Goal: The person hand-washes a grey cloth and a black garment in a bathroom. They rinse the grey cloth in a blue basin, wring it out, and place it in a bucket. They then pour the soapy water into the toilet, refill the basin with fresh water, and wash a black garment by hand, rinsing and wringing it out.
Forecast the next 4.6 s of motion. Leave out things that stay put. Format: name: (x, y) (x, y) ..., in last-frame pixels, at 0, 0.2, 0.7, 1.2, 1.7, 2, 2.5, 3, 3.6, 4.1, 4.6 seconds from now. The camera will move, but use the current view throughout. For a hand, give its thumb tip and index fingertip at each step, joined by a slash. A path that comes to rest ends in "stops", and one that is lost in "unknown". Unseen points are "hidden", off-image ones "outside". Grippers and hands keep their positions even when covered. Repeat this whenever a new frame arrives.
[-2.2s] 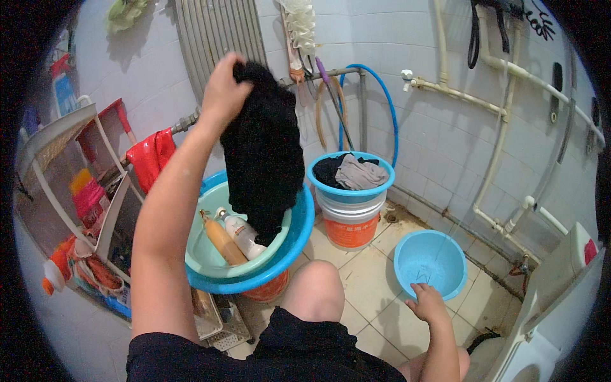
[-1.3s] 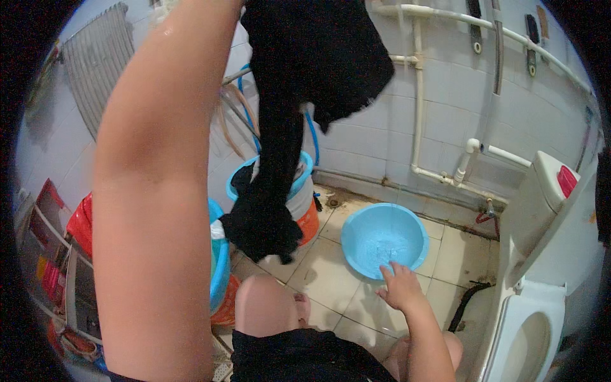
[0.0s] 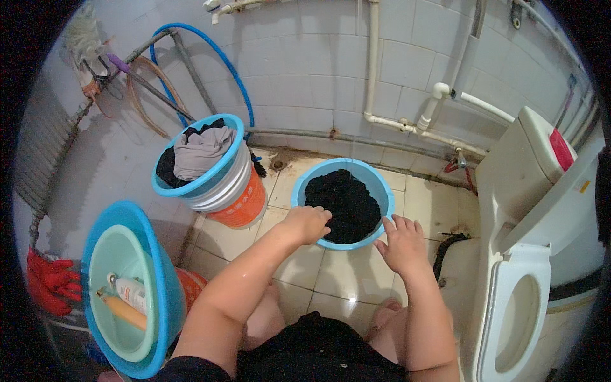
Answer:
left hand: (327, 232)/(325, 220) (323, 230)/(322, 218) (318, 222)/(315, 213) (315, 214)/(310, 206) (305, 219)/(302, 211) (290, 224)/(288, 213) (288, 225)/(286, 222) (295, 235)/(292, 227) (310, 216)/(305, 209) (323, 199)/(319, 191) (319, 213)/(315, 206)
right hand: (377, 243)/(387, 218) (373, 238)/(381, 215) (373, 240)/(379, 220) (368, 232)/(374, 213) (360, 222)/(366, 204) (341, 216)/(347, 202) (348, 226)/(352, 210) (366, 242)/(371, 226) (360, 242)/(362, 220) (380, 251)/(386, 233) (375, 239)/(380, 219)

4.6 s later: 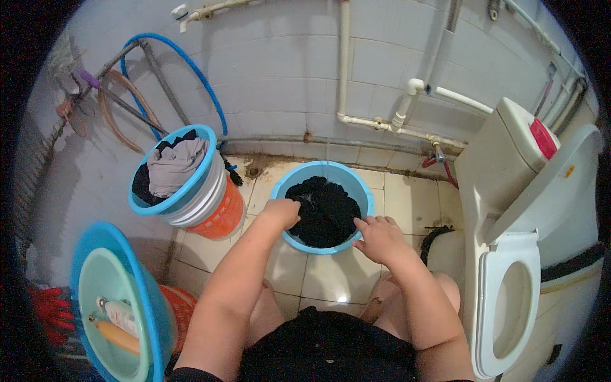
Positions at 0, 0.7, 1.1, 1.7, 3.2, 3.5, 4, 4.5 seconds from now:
black garment with white lace collar: (324, 212) (323, 208) (322, 213) (331, 220) (326, 185) (322, 189) (329, 210) (300, 164)
left hand: (298, 219)/(294, 213) (326, 237)/(329, 217) (318, 245)/(323, 227) (324, 221)/(321, 212) (273, 150)/(268, 150) (254, 145)/(254, 144) (334, 181)/(323, 159) (254, 120)/(271, 110)
right hand: (357, 242)/(361, 222) (380, 239)/(384, 210) (380, 239)/(381, 211) (371, 245)/(374, 219) (388, 170)/(386, 165) (389, 164)/(384, 160) (359, 157)/(346, 150) (345, 211)/(356, 179)

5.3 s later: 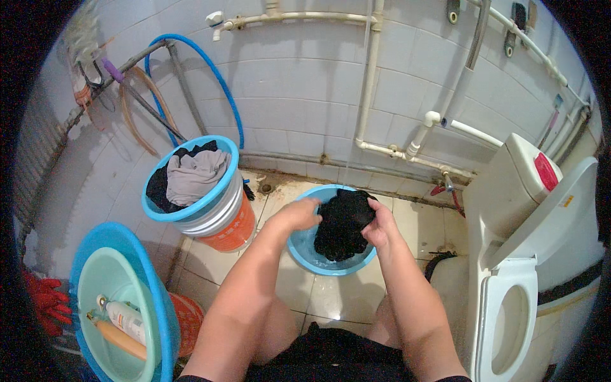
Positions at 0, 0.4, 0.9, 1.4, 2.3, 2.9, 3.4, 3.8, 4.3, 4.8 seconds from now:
black garment with white lace collar: (343, 223) (347, 209) (338, 215) (350, 211) (348, 237) (347, 237) (353, 240) (357, 233) (357, 226) (362, 220)
left hand: (321, 220)/(318, 200) (348, 241)/(338, 210) (316, 188)/(320, 178) (347, 208)/(348, 188) (352, 221)/(353, 205) (352, 224)/(354, 208) (360, 225)/(364, 209) (355, 57)/(353, 28) unknown
right hand: (369, 200)/(356, 198) (382, 180)/(360, 177) (381, 185)/(367, 190) (342, 219)/(372, 187) (347, 223)/(363, 193) (347, 227)/(364, 195) (369, 222)/(376, 203) (377, 218)/(382, 201) (368, 207)/(373, 191) (367, 204)/(374, 189)

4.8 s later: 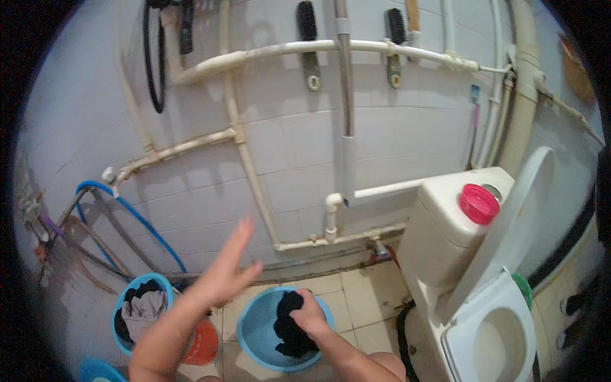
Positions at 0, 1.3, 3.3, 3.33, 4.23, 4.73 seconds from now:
black garment with white lace collar: (292, 327) (278, 331) (270, 343) (273, 341) (276, 332) (251, 343)
left hand: (255, 264)/(246, 222) (248, 318)/(253, 312) (250, 323)/(250, 314) (252, 325)/(252, 314) (259, 329)/(257, 315) (225, 314)/(240, 311)
right hand: (292, 311)/(294, 294) (297, 324)/(298, 305) (295, 306)/(290, 311) (294, 305)/(290, 310) (293, 320)/(297, 311) (279, 330)/(283, 314)

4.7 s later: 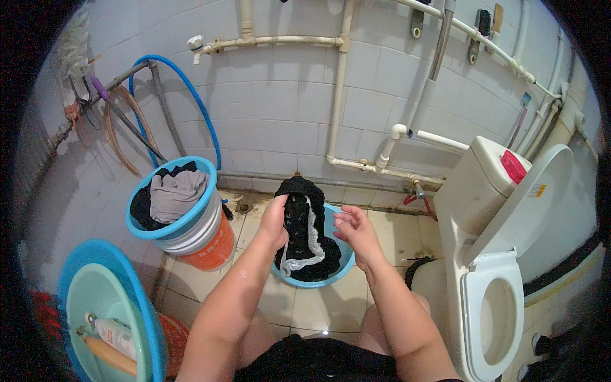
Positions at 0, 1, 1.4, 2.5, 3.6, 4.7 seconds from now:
black garment with white lace collar: (304, 229) (316, 235) (309, 235) (326, 245) (322, 244) (337, 238)
left hand: (289, 191)/(305, 191) (299, 204)/(297, 204) (286, 188)/(296, 190) (320, 227)/(318, 223) (312, 213)/(322, 214) (318, 269)/(321, 254)
right hand: (337, 220)/(341, 209) (355, 203)/(350, 201) (331, 223)/(330, 219) (343, 210)/(346, 203) (329, 229)/(327, 213) (373, 198)/(371, 191)

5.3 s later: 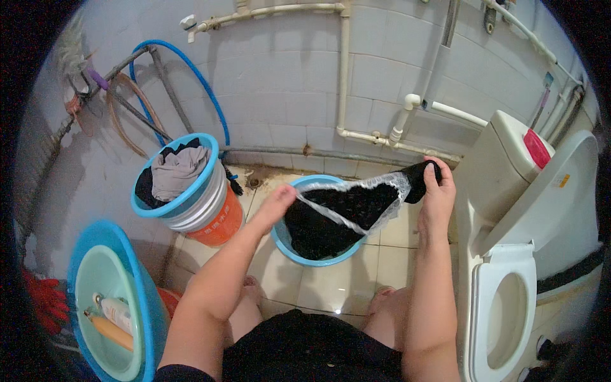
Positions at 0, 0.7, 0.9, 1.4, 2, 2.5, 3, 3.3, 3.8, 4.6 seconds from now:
black garment with white lace collar: (342, 214) (319, 210) (314, 209) (313, 211) (326, 218) (331, 219) (321, 215) (321, 217) (318, 216) (330, 236)
left hand: (294, 192)/(296, 194) (254, 161)/(259, 163) (245, 155)/(253, 156) (250, 154)/(259, 157) (284, 182)/(286, 185) (296, 195)/(297, 191) (270, 166)/(282, 172) (271, 176)/(281, 170) (273, 178)/(277, 173) (328, 210)/(332, 193)
right hand: (428, 164)/(425, 160) (406, 175)/(399, 176) (391, 186)/(386, 180) (383, 195)/(386, 184) (399, 183)/(396, 171) (398, 182)/(402, 170) (381, 188)/(381, 180) (382, 186)/(380, 181) (382, 195)/(376, 177) (348, 204)/(344, 205)

